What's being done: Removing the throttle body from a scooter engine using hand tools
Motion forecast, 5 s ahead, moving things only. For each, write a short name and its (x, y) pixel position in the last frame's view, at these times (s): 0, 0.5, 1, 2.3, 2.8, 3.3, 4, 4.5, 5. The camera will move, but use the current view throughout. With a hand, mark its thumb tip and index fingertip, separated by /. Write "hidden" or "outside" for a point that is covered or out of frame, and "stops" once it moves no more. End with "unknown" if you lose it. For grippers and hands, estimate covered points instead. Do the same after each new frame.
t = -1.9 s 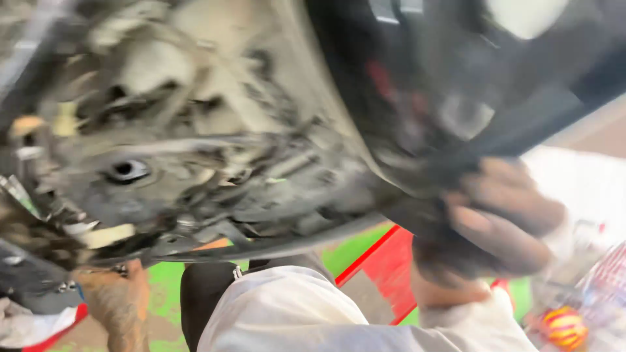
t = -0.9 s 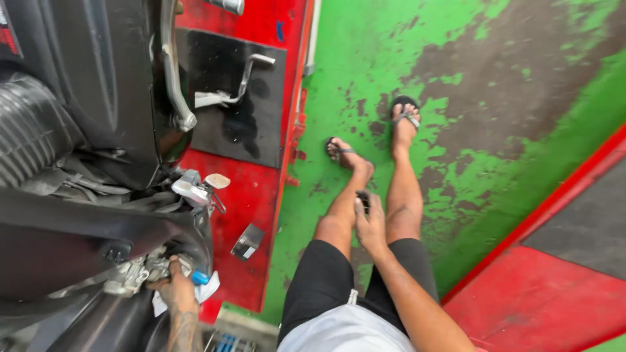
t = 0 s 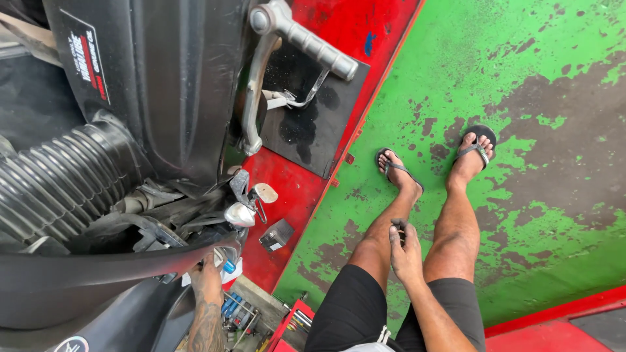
grey metal throttle body (carburetor): (214, 258) (209, 256) (193, 255) (186, 255) outside outside outside outside outside
left hand: (211, 254)/(197, 247) (207, 251)/(189, 248) (207, 243)/(184, 259) (203, 266)/(197, 261) outside outside outside outside outside
right hand: (394, 229)/(392, 221) (393, 232)/(392, 225) (392, 238)/(391, 231) outside outside outside outside outside outside

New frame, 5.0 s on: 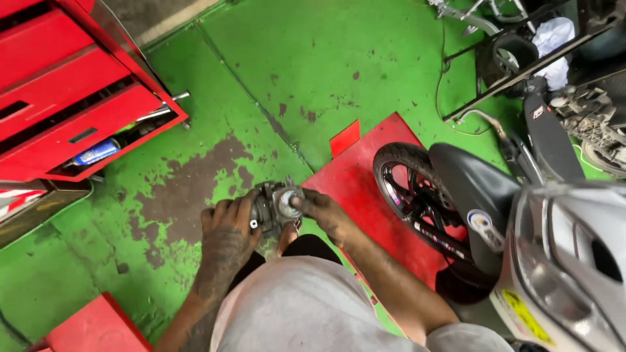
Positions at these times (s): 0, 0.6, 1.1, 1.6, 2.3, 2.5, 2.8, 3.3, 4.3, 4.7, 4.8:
grey metal throttle body (carburetor): (277, 205) (264, 63) (295, 13) outside (521, 24) (536, 57) (545, 119) (521, 163) (416, 193) stops
left hand: (257, 236)/(252, 198) (236, 75)/(246, 33) (266, 20)/outside outside (503, 11)/(531, 14) (527, 39)/(555, 50) (548, 97)/(564, 115) (532, 146)/(536, 169) (534, 56)/(533, 59) (522, 55)/(518, 57) (528, 58)/(524, 60)
right hand: (287, 203)/(291, 196) (268, 32)/(277, 54) outside outside (558, 9)/(536, 24) (567, 49)/(547, 60) (573, 114)/(543, 124) (528, 140)/(535, 174) (428, 182)/(409, 192) (425, 181)/(403, 198) (426, 182)/(404, 199)

